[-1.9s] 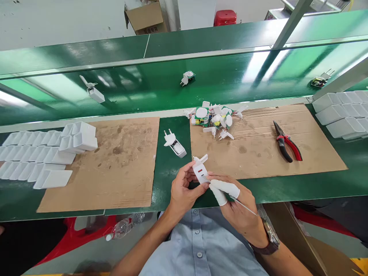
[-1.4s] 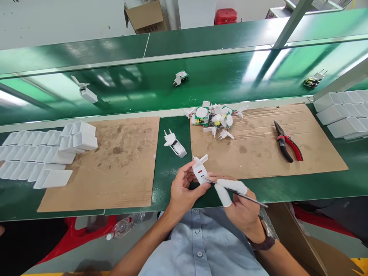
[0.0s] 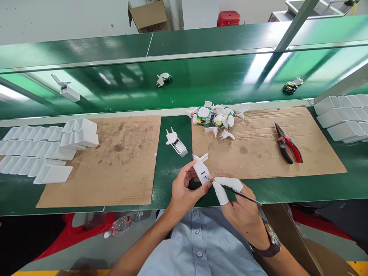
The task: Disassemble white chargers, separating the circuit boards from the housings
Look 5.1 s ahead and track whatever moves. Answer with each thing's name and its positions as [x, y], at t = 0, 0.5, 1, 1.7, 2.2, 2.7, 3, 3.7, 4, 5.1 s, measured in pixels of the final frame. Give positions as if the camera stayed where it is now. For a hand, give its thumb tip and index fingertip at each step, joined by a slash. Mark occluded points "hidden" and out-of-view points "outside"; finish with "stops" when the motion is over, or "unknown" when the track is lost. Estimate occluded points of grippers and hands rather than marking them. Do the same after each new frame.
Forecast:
metal tweezers: [235, 192] [227, 176] [249, 174] [237, 192] [234, 191] [229, 201] [235, 197] [232, 194] [230, 192] [230, 190]
right hand: [219, 188]/[213, 182] [223, 178]/[212, 185] [227, 175]/[223, 172] [218, 188]/[213, 180] [216, 184]/[209, 180] [213, 188]/[206, 181] [216, 188]/[210, 181] [216, 186]/[209, 178] stops

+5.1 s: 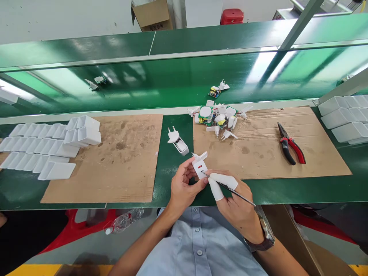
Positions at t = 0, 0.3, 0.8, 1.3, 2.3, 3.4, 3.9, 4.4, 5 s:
metal tweezers: [231, 189] [229, 198] [236, 192] [234, 188] [225, 170] [231, 183] [230, 177] [228, 177] [226, 176]
right hand: [215, 183]/[208, 178] [213, 187]/[206, 179] [217, 187]/[215, 179] [216, 184]/[213, 176] [215, 174]/[205, 179] [215, 179]/[207, 173] [216, 178]/[206, 174] [213, 177]/[205, 174] [213, 174]/[207, 174]

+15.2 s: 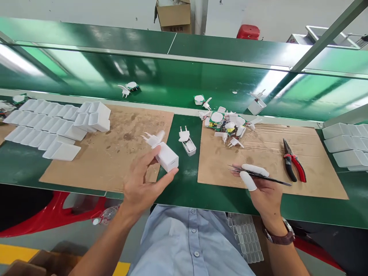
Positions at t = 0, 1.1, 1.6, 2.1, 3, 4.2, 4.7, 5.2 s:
white USB charger: [164, 154] [183, 176] stops
metal tweezers: [260, 176] [230, 192] [227, 193] [214, 192] [212, 192] [214, 195] [220, 182] [221, 185]
left hand: [173, 171]/[158, 149] [187, 188]/[179, 167] [188, 188]/[179, 166] [189, 190]/[181, 168] stops
right hand: [242, 174]/[241, 169] [226, 188]/[217, 175] [211, 193]/[205, 184] [203, 193]/[191, 186] [209, 191]/[185, 189] [208, 196]/[190, 189] [205, 184]/[198, 181] [208, 188]/[200, 182]

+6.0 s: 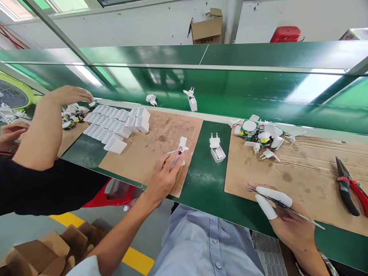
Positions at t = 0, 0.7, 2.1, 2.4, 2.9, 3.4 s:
white USB charger: [179, 153] [211, 180] stops
metal tweezers: [286, 208] [269, 212] [249, 205] stops
left hand: [174, 167]/[185, 155] [212, 188]/[204, 168] [218, 197]/[204, 173] stops
right hand: [260, 200]/[258, 193] [248, 207]/[246, 199] [230, 201]/[226, 193] stops

